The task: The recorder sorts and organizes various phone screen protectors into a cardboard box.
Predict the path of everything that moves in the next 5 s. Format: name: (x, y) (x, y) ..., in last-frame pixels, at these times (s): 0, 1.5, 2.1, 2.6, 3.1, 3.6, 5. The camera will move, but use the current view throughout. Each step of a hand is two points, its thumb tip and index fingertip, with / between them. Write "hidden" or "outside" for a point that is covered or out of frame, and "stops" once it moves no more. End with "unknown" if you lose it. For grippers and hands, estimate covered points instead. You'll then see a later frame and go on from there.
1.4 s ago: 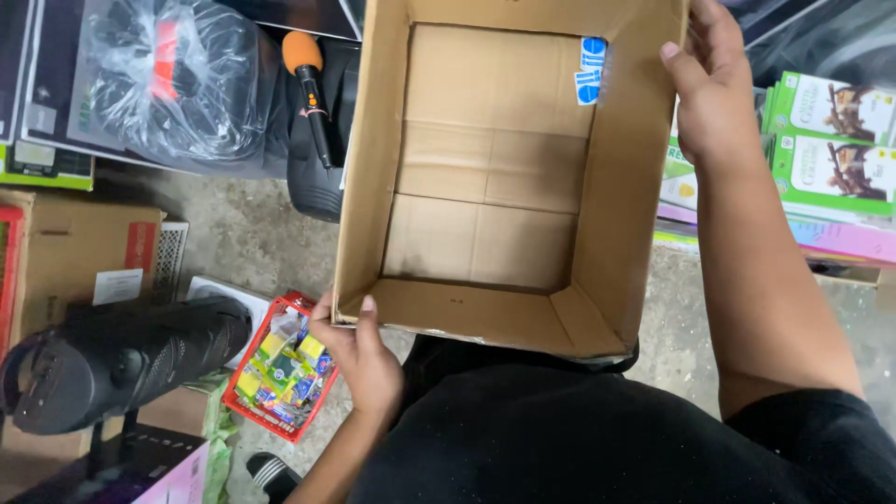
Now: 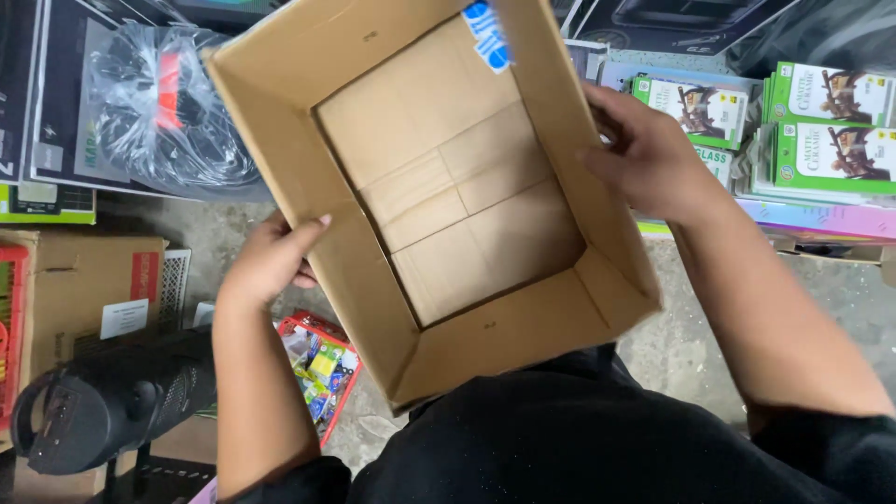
open cardboard box: (441, 189) hidden (507, 140) stops
green Matte Ceramic screen protector pack: (692, 112) (692, 112) (692, 112) (692, 112) (692, 112) (692, 112) (685, 147)
left hand: (324, 219)/(319, 219) (409, 259)/(433, 277) (452, 268)/(461, 272) (681, 299)/(667, 265) (803, 329)/(768, 271) (823, 269)/(732, 220) (673, 179)/(673, 178)

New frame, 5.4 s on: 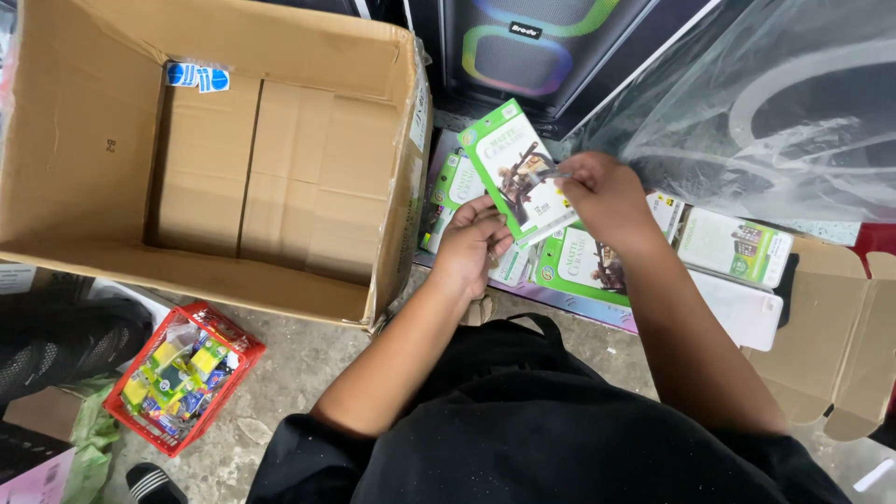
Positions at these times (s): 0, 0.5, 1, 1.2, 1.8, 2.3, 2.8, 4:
green Matte Ceramic screen protector pack: (519, 171) (534, 179) (442, 178) (370, 158) (283, 169) (351, 157) (322, 150) (306, 75)
left hand: (499, 220)/(498, 201) (492, 230)/(500, 196) (396, 238)/(407, 200) (345, 226)/(352, 189) (275, 201)/(296, 182) (301, 198)/(316, 184) (280, 198)/(292, 180) (279, 110)/(268, 78)
right hand: (558, 186)/(561, 175) (577, 224)/(576, 216) (482, 241)/(491, 220) (420, 251)/(418, 230) (341, 257)/(312, 223) (397, 252)/(401, 225) (437, 231)/(447, 196) (312, 91)/(320, 81)

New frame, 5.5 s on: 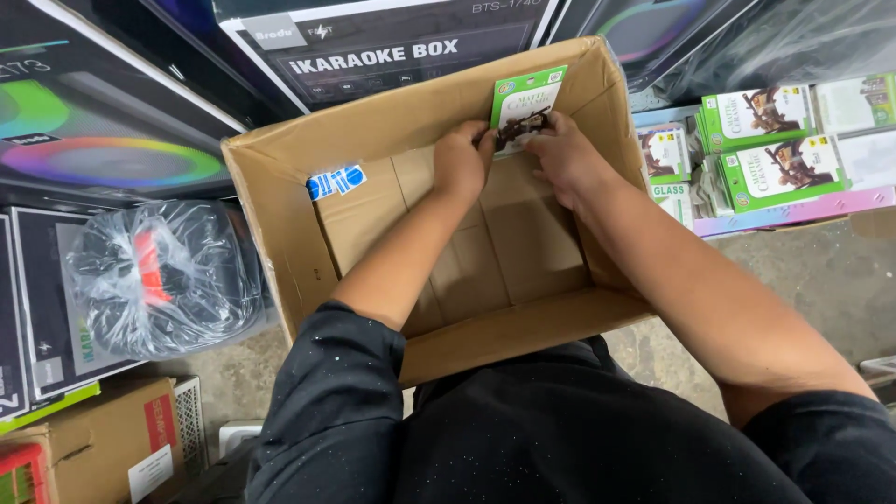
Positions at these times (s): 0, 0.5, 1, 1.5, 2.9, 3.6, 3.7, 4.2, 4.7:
green Matte Ceramic screen protector pack: (524, 112) (542, 98) stops
green Matte Ceramic screen protector pack: (661, 151) (661, 151) (661, 151) (661, 151) (634, 156) (743, 119) (758, 117) (786, 102) (750, 90)
left hand: (493, 131)/(488, 126) (483, 140)/(476, 140) (591, 156)/(593, 150) (739, 204)/(719, 180) (653, 193)/(627, 180) (738, 174)/(712, 126) (757, 171)/(730, 119) (761, 164)/(734, 107) (715, 156)/(713, 117)
right hand: (524, 140)/(532, 116) (586, 120)/(565, 94) (820, 108)/(783, 103) (685, 155)/(674, 128) (649, 139)/(646, 130) (774, 123)/(768, 116) (789, 124)/(785, 115) (822, 122)/(823, 104) (794, 126)/(792, 107)

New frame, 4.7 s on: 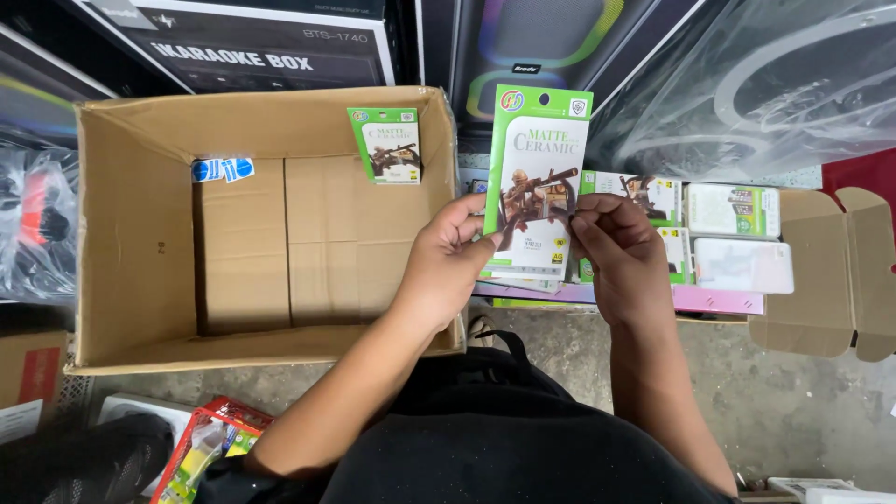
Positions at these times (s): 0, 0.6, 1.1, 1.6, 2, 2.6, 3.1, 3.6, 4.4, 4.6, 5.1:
green Matte Ceramic screen protector pack: (538, 183) (531, 180) (545, 202) (491, 208) (382, 161) (290, 154) (380, 137) (398, 155) (402, 157) (402, 157) (390, 152)
left hand: (502, 239)/(506, 201) (527, 277)/(511, 217) (468, 226)/(464, 191) (436, 222)/(450, 215) (362, 193)/(364, 192) (330, 180)/(321, 168) (340, 172)/(343, 167) (361, 179)/(362, 183) (368, 179)/(367, 185) (367, 178)/(367, 184) (359, 172)/(355, 176)
right hand: (582, 226)/(581, 207) (533, 238)/(534, 200) (613, 220)/(537, 187) (555, 214)/(484, 192) (446, 207)/(457, 178) (351, 187)/(336, 174) (402, 157)/(401, 155) (394, 171)/(400, 163) (403, 178)/(413, 164) (397, 178)/(411, 166) (402, 164)/(402, 150)

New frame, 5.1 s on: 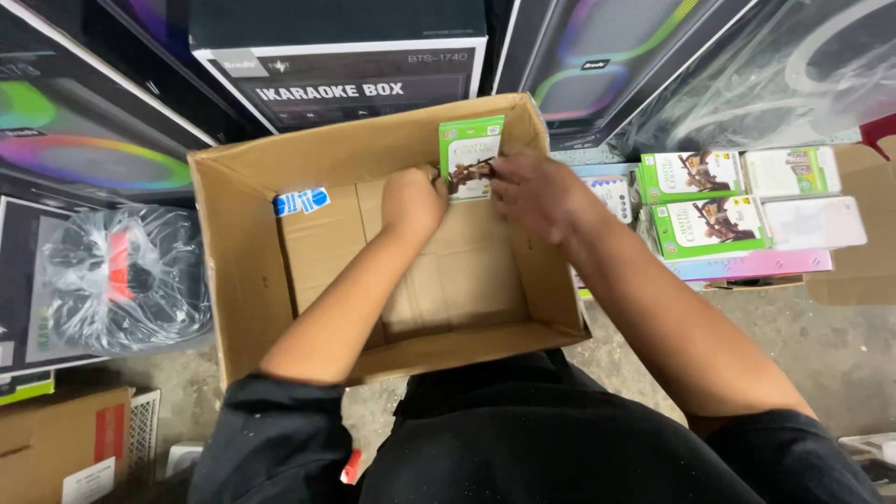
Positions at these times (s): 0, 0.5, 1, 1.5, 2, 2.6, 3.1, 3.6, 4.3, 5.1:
white and blue glass screen protector case: (606, 200) (606, 200) (606, 200) (606, 200) (596, 200) (615, 190) (699, 144) (727, 142) (650, 157) (659, 145)
left hand: (443, 179)/(437, 184) (602, 189)/(602, 161) (650, 242)/(611, 218) (618, 226)/(606, 209) (595, 223)/(588, 219) (595, 215)/(595, 215) (654, 197)/(633, 170) (644, 181)/(641, 161) (585, 191)/(586, 178) (597, 194)/(585, 165)
right hand: (504, 164)/(494, 152) (706, 118)/(668, 108) (615, 165)/(598, 163) (589, 182)/(576, 160) (588, 196)/(578, 177) (608, 164)/(597, 156) (683, 134)/(677, 127) (723, 139)/(720, 133) (622, 230)/(668, 194) (695, 199)/(701, 195)

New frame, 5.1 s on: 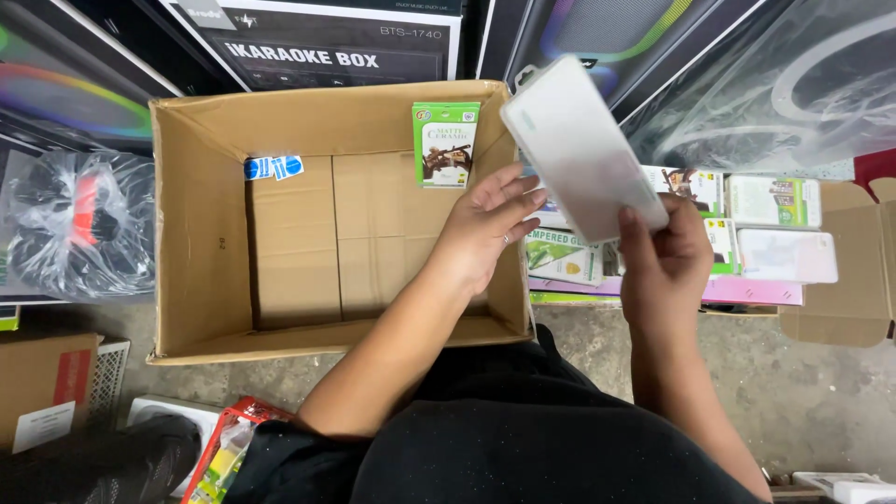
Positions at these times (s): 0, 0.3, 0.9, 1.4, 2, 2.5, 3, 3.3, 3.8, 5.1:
white and blue glass screen protector case: (582, 151) (566, 161) (546, 163) (469, 132) (419, 140) (433, 157) stops
left hand: (533, 197)/(530, 167) (537, 196)/(541, 192) (531, 198)/(531, 192) (481, 180)/(467, 152) (390, 161)/(392, 152) (412, 173)/(407, 169) (417, 170)/(415, 166) (419, 167)/(410, 164) (411, 131)/(410, 124) (571, 236)/(560, 228)
right hand: (627, 213)/(635, 210) (618, 214)/(614, 202) (555, 241)/(609, 184) (529, 183)/(523, 165) (463, 131)/(460, 114) (462, 137)/(464, 125) (474, 140)/(472, 134) (477, 145)/(474, 135) (525, 104)/(526, 103) (564, 196)/(559, 170)

